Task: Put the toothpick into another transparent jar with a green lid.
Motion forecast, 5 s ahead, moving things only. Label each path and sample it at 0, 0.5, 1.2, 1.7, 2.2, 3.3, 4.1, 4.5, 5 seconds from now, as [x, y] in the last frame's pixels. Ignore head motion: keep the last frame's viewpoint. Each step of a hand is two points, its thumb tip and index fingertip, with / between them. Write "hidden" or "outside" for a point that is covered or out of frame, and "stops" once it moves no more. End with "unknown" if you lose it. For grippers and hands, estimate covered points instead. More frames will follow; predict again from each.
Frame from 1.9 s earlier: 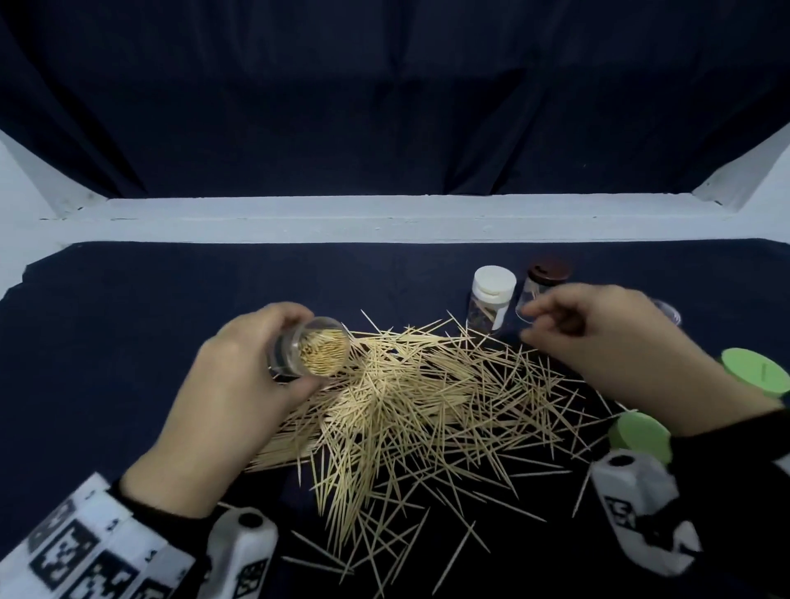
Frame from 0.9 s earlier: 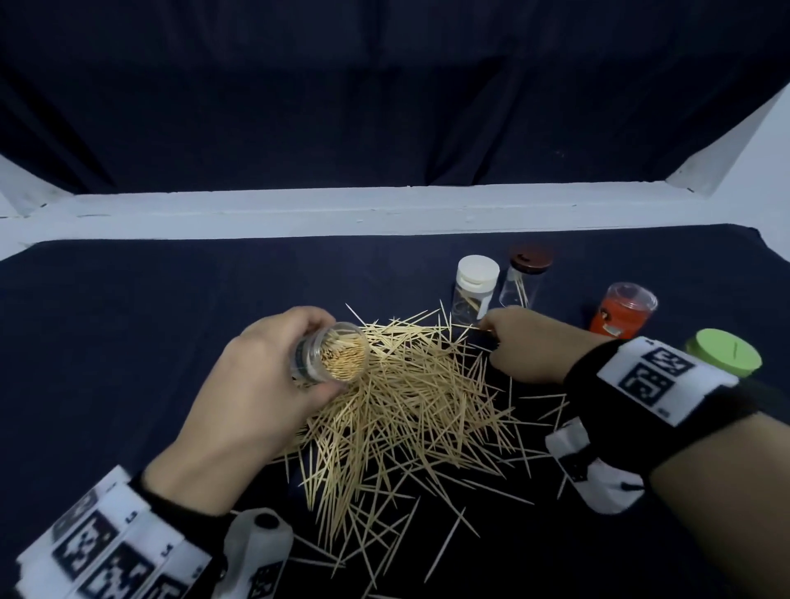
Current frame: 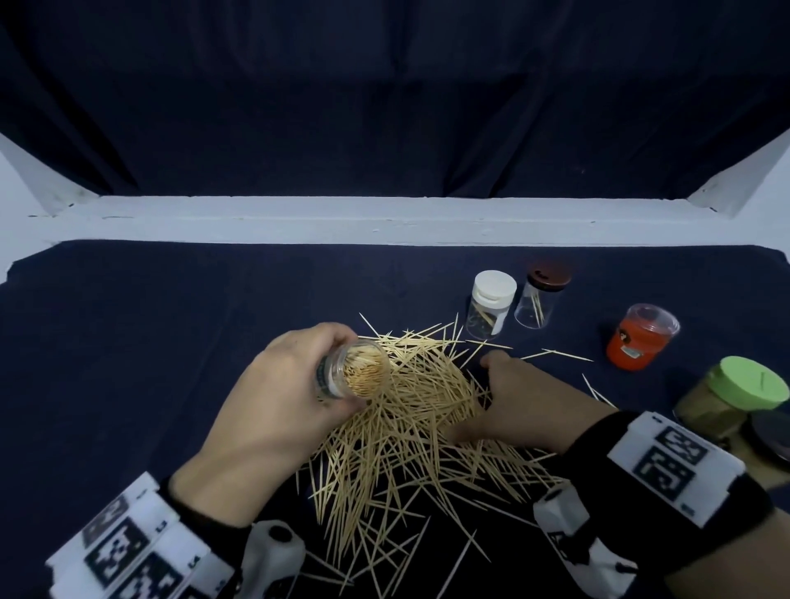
open clear toothpick jar: [353, 372] [354, 372] [352, 372] [356, 372] [348, 374] [347, 371] [349, 367] [349, 372] [345, 356]
pile of loose toothpicks: [397, 420] [393, 421] [388, 440] stops
bunch of toothpicks: hidden hidden [442, 386] [436, 352] [374, 367] [382, 358] [377, 358] [374, 365] [369, 351]
left hand: [369, 410]/[363, 352] [372, 411]/[364, 353] [364, 406]/[359, 354] [368, 409]/[360, 357] [370, 406]/[367, 356] [374, 403]/[365, 348] [380, 399]/[368, 343] [381, 403]/[374, 347] [368, 390]/[355, 332]
right hand: [436, 430]/[477, 368] [432, 438]/[464, 403] [484, 396]/[465, 380] [473, 361]/[455, 360] [421, 373]/[394, 361] [388, 362]/[378, 316] [386, 343]/[376, 330] [371, 349]/[360, 343] [368, 399]/[383, 322]

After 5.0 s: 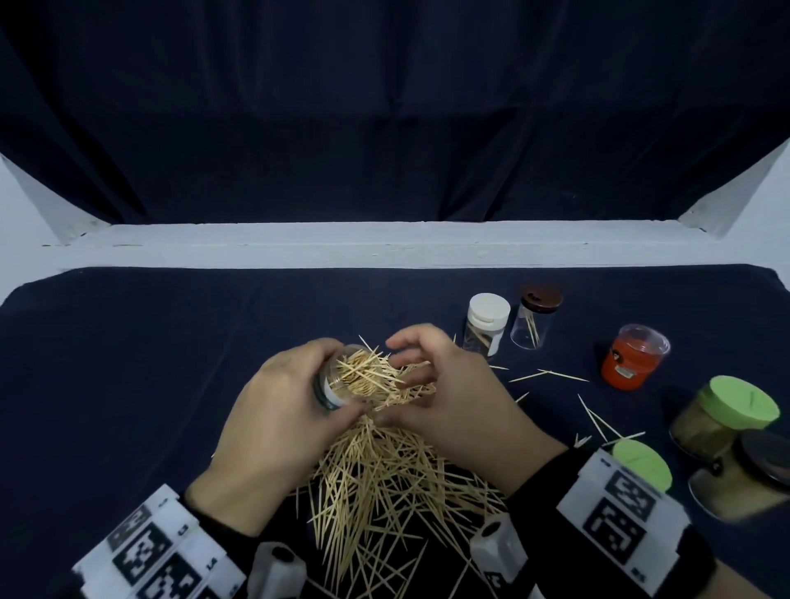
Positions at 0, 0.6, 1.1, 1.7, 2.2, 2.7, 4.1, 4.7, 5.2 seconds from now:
pile of loose toothpicks: [380, 464] [380, 464] [380, 464] [380, 464] [380, 464] [380, 464] [380, 464] [396, 453] [395, 457]
left hand: [365, 412]/[353, 356] [371, 422]/[359, 362] [373, 423]/[363, 363] [374, 418]/[371, 355] [360, 410]/[354, 348] [362, 413]/[358, 349] [354, 413]/[347, 348] stops
right hand: [365, 421]/[380, 346] [367, 380]/[355, 377] [369, 390]/[358, 377] [362, 383]/[353, 380] [353, 388]/[343, 389] [359, 387]/[351, 394] [402, 341]/[392, 344] [472, 528]/[477, 450] [451, 503]/[459, 457]

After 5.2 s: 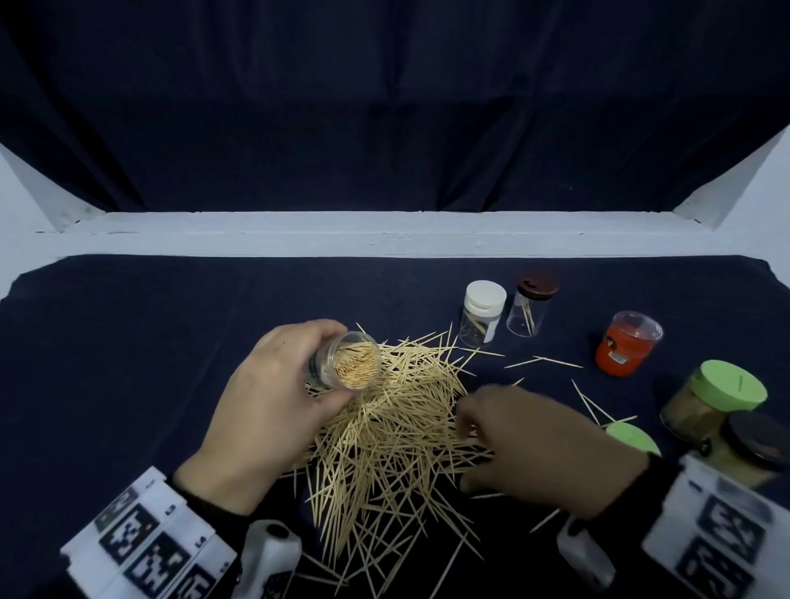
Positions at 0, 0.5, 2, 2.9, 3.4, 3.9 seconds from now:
open clear toothpick jar: [344, 362] [348, 366] [365, 370] [369, 374] [358, 372] [359, 375]
pile of loose toothpicks: [393, 432] [396, 449] [400, 458] [391, 445] stops
bunch of toothpicks: hidden hidden hidden [448, 425] [435, 374] [384, 363]
left hand: [357, 399]/[347, 335] [365, 403]/[353, 342] [380, 401]/[369, 348] [384, 405]/[372, 351] [375, 396]/[362, 349] [377, 404]/[369, 346]
right hand: [447, 480]/[455, 437] [430, 590]/[432, 565] [473, 518]/[467, 407] [475, 428]/[461, 421] [463, 389]/[464, 390] [430, 356]/[412, 359]

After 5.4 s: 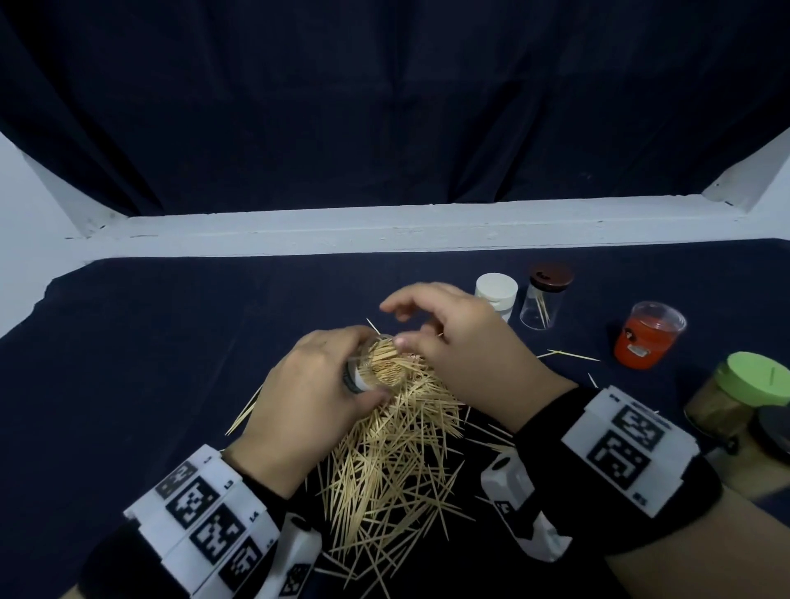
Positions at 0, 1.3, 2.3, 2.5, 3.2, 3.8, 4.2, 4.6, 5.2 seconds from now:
open clear toothpick jar: [374, 366] [364, 347] [341, 350] [294, 362] [217, 375] [206, 372] [215, 375] [219, 377] [231, 378]
pile of loose toothpicks: [393, 445] [393, 445] [393, 445] [393, 445] [350, 453] [379, 456] [396, 451] stops
bunch of toothpicks: [389, 359] [372, 347] hidden hidden hidden hidden hidden hidden hidden
bunch of toothpicks: hidden hidden hidden hidden [274, 464] [264, 453] [262, 445] [269, 434] [264, 339]
left hand: [393, 398]/[381, 342] [377, 376]/[365, 318] [356, 385]/[338, 323] [318, 400]/[294, 336] [245, 406]/[217, 354] [227, 401]/[194, 347] [232, 403]/[204, 351] [238, 404]/[213, 355] [251, 403]/[226, 356]
right hand: [394, 338]/[377, 309] [375, 347]/[378, 328] [405, 338]/[395, 310] [471, 383]/[468, 345] [378, 389]/[375, 377] [286, 477]/[307, 407] [282, 457]/[292, 411] [308, 419]/[311, 414] [309, 350]/[315, 350]

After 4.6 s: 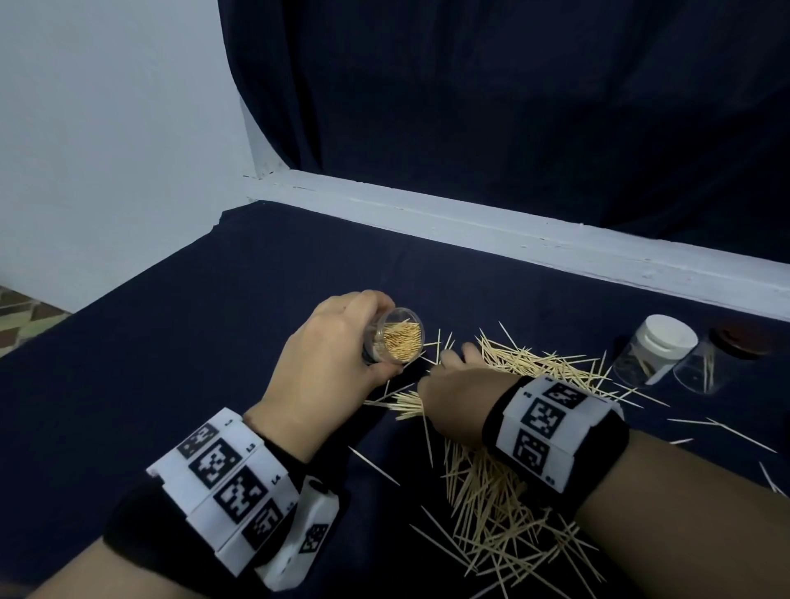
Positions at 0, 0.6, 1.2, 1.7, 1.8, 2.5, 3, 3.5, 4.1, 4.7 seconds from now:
open clear toothpick jar: [395, 337] [404, 341] [485, 362] [512, 371] [516, 369] [502, 362] [501, 358] [503, 357] [502, 355] [510, 348]
bunch of toothpicks: [409, 403] [469, 317] [521, 369] [537, 374] [546, 368] [548, 366] [556, 363] [546, 363] [559, 359] [548, 346]
left hand: [404, 366]/[395, 315] [414, 369]/[405, 320] [489, 385]/[494, 333] [527, 388]/[522, 338] [527, 387]/[523, 335] [522, 389]/[519, 334] [517, 388]/[512, 333] [518, 389]/[514, 337] [524, 388]/[515, 336] [525, 380]/[523, 324]
right hand: [437, 400]/[435, 396] [477, 338]/[492, 341] [551, 379]/[543, 375] [538, 389]/[513, 283] [540, 390]/[523, 278] [533, 356]/[511, 345] [541, 356]/[524, 332] [537, 345]/[519, 332] [545, 341]/[553, 304] [540, 378]/[565, 315]

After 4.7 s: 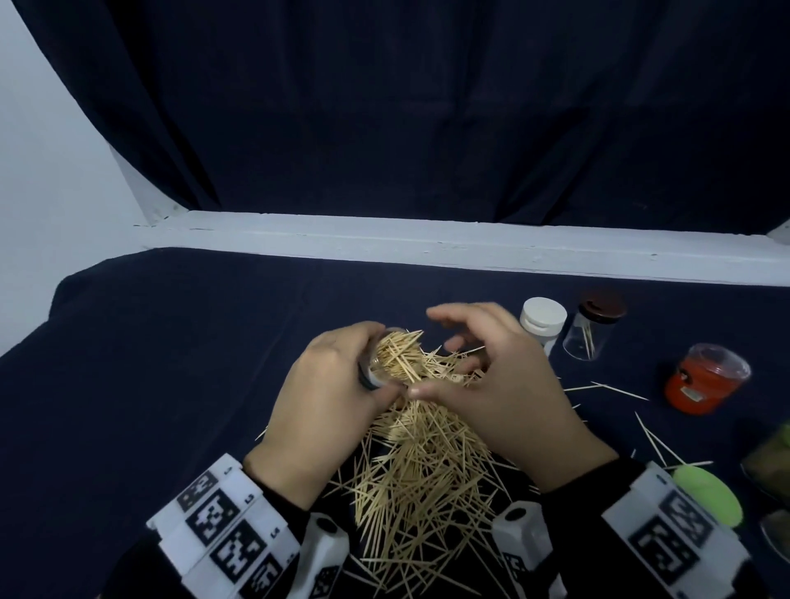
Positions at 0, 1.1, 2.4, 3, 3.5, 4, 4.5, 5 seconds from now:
open clear toothpick jar: [386, 359] [390, 364] [389, 357] [395, 364] [344, 353] [361, 359] [358, 360] [363, 366]
pile of loose toothpicks: [420, 459] [420, 459] [420, 459] [420, 459] [412, 447] [411, 465] [418, 441] [418, 441]
bunch of toothpicks: hidden hidden hidden hidden hidden [380, 470] [407, 406] [417, 345]
left hand: [405, 388]/[395, 334] [395, 397]/[403, 338] [399, 391]/[394, 329] [399, 401]/[402, 335] [357, 385]/[348, 327] [369, 390]/[364, 331] [366, 389]/[361, 340] [369, 390]/[366, 344]
right hand: [406, 385]/[417, 321] [399, 369]/[399, 356] [401, 380]/[399, 350] [404, 364]/[391, 362] [445, 476]/[410, 435] [420, 449]/[421, 453] [443, 398]/[435, 404] [429, 347]/[442, 355]

